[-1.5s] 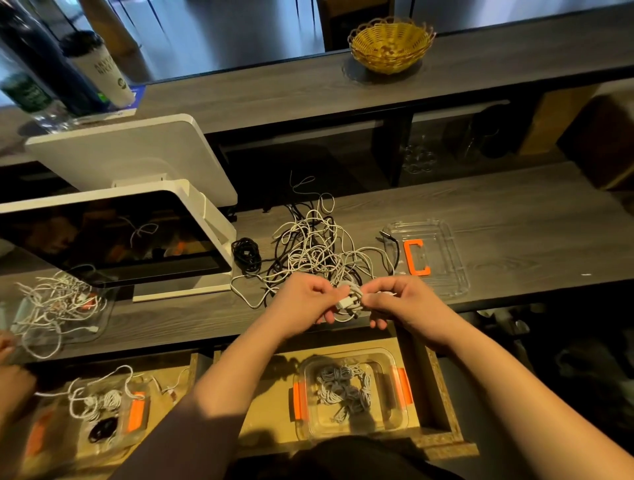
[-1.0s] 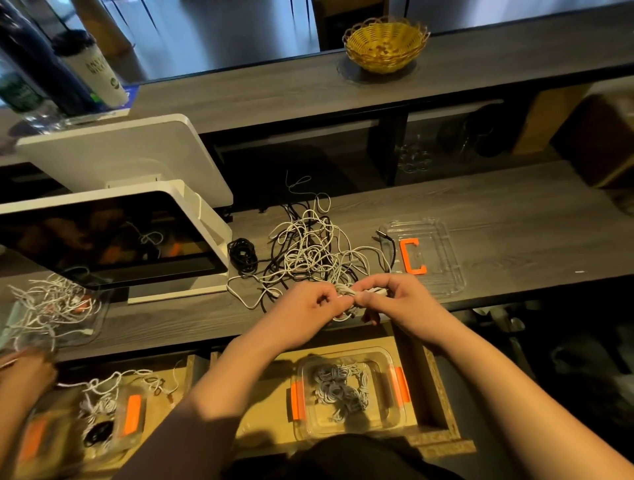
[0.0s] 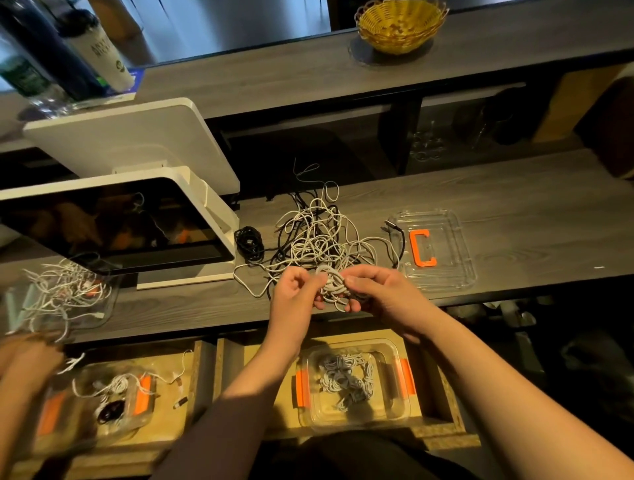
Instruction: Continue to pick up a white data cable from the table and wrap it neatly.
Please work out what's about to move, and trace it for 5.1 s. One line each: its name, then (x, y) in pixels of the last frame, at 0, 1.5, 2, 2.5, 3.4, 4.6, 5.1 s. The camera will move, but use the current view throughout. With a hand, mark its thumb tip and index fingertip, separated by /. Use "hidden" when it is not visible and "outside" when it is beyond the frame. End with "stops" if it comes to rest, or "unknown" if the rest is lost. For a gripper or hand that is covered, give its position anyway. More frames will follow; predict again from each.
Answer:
white data cable: (334, 286) (338, 375) stops
long white data cable: hidden (361, 295) (370, 270) (362, 251) (379, 251) (357, 285) (347, 292)
left hand: (321, 276)/(322, 282) (354, 302)/(356, 303) (368, 287)/(372, 283) (329, 259)/(329, 279) (350, 250)/(352, 264) (352, 254)/(357, 287) (293, 282)/(295, 312)
right hand: (346, 284)/(335, 279) (396, 299)/(378, 290) (371, 263)/(367, 258) (399, 255)/(409, 270) (403, 315)/(405, 304) (362, 277)/(351, 282) (398, 267)/(402, 291)

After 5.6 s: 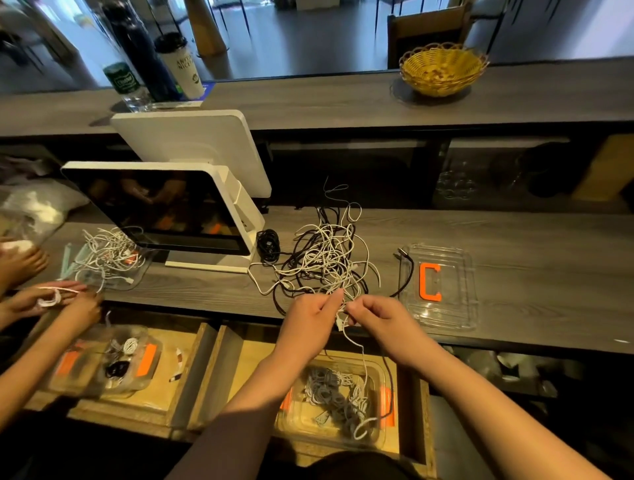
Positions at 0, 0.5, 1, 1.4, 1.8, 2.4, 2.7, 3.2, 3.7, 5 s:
long white data cable: (344, 313) (354, 304) (364, 308) (360, 289) (350, 306) (350, 304) (362, 304) (337, 303) (336, 307) (363, 307)
left hand: (340, 287)/(333, 325) (319, 293)/(312, 317) (354, 308)/(366, 317) (346, 305)/(349, 304) (341, 303)/(339, 321) (334, 289)/(330, 319) (353, 294)/(370, 308) (308, 268)/(348, 265) (315, 263)/(350, 264) (366, 295)/(382, 292)
right hand: (346, 302)/(347, 324) (391, 290)/(388, 310) (360, 315)/(355, 315) (380, 308)/(369, 315) (372, 307)/(367, 318) (365, 314)/(357, 330) (368, 308)/(363, 333) (352, 323)/(346, 343) (339, 340)/(340, 361) (399, 297)/(406, 313)

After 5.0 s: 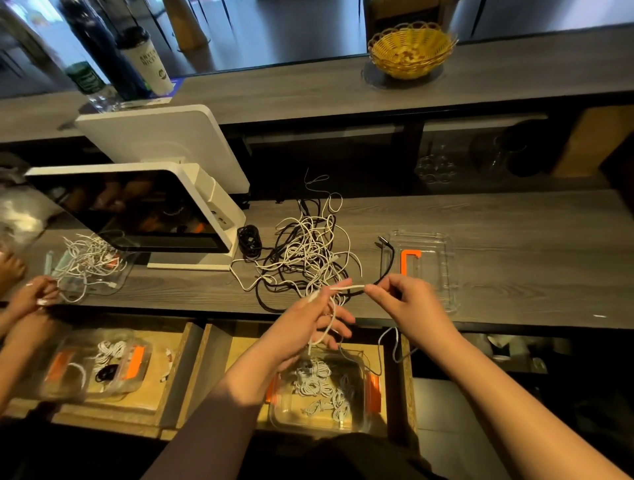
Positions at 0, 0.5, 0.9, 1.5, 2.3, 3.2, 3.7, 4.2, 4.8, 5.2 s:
long white data cable: (331, 299) (316, 295) (299, 286) (288, 294) (271, 291) (252, 281) (244, 279) (270, 291) (279, 324) (264, 294)
left hand: (332, 287)/(350, 282) (295, 259)/(320, 247) (275, 251)/(298, 241) (285, 257)/(326, 281) (283, 287)/(291, 300) (233, 246)/(266, 237) (240, 241)/(274, 244) (283, 257)/(316, 293) (294, 312)/(312, 342) (258, 264)/(293, 270)
right hand: (365, 287)/(374, 302) (340, 306)/(350, 328) (317, 317)/(325, 342) (273, 320)/(275, 335) (282, 280)/(276, 275) (279, 305)/(273, 314) (245, 324)/(248, 339) (259, 296)/(259, 297) (305, 280)/(318, 282) (309, 285)/(311, 290)

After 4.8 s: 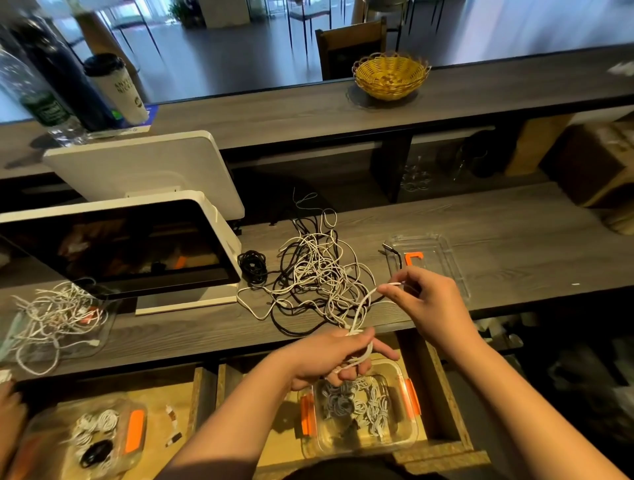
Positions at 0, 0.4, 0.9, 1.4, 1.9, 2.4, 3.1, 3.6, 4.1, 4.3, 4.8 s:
long white data cable: (359, 338) (330, 312) (301, 301) (303, 314) (328, 334) (341, 325) (305, 307) (288, 294) (281, 287) (294, 290) (313, 335)
left hand: (376, 323)/(396, 350) (324, 282)/(354, 283) (274, 275)/(301, 260) (289, 278)/(318, 275) (340, 292)/(356, 332) (352, 322)/(368, 342) (285, 277)/(312, 265) (262, 267)/(286, 254) (271, 257)/(293, 251) (301, 265)/(322, 268) (326, 290)/(348, 325)
right hand: (377, 290)/(387, 290) (376, 294)/(375, 300) (348, 336)/(346, 345) (317, 363)/(318, 374) (331, 325)/(343, 320) (348, 310)/(366, 305) (341, 323)/(343, 334) (321, 345)/(315, 321) (323, 347)/(326, 353) (319, 336)/(318, 339) (319, 307)/(338, 304)

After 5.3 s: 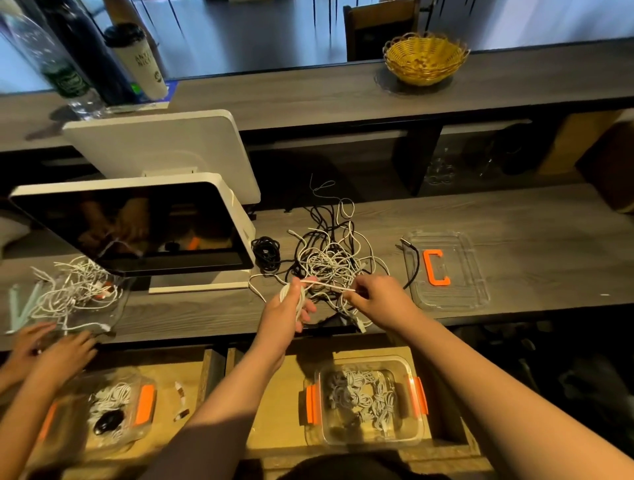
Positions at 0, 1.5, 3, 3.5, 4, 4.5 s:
long white data cable: (298, 295) (325, 276) (327, 276) (348, 286) (365, 286) (383, 300)
left hand: (297, 278)/(315, 280) (341, 261)/(360, 273) (334, 245)/(357, 241) (355, 256)/(390, 257) (369, 259)/(400, 258) (371, 271)/(389, 281)
right hand: (343, 292)/(354, 298) (406, 268)/(387, 264) (346, 295)/(339, 308) (348, 298)/(344, 303) (355, 317)/(360, 331) (377, 325)/(390, 328)

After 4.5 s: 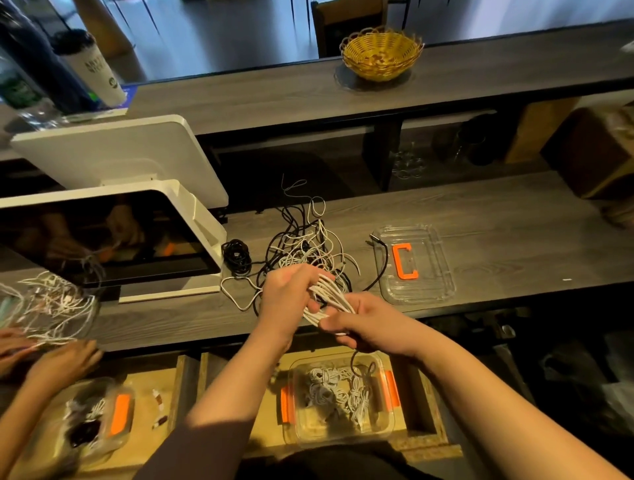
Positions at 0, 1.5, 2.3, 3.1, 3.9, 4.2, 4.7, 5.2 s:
long white data cable: (326, 299) (372, 295) (360, 276) (408, 304) (363, 310) (393, 316) (350, 293) (351, 327)
left hand: (316, 271)/(333, 280) (363, 260)/(359, 306) (353, 282)/(359, 281) (400, 314)/(403, 308) (360, 312)/(362, 308) (381, 327)/(388, 318) (344, 305)/(347, 299) (354, 329)/(363, 321)
right hand: (319, 325)/(329, 327) (375, 267)/(367, 269) (381, 297)/(378, 309) (408, 286)/(404, 290) (377, 307)/(374, 308) (395, 292)/(389, 293) (370, 326)/(365, 320) (359, 339)/(350, 333)

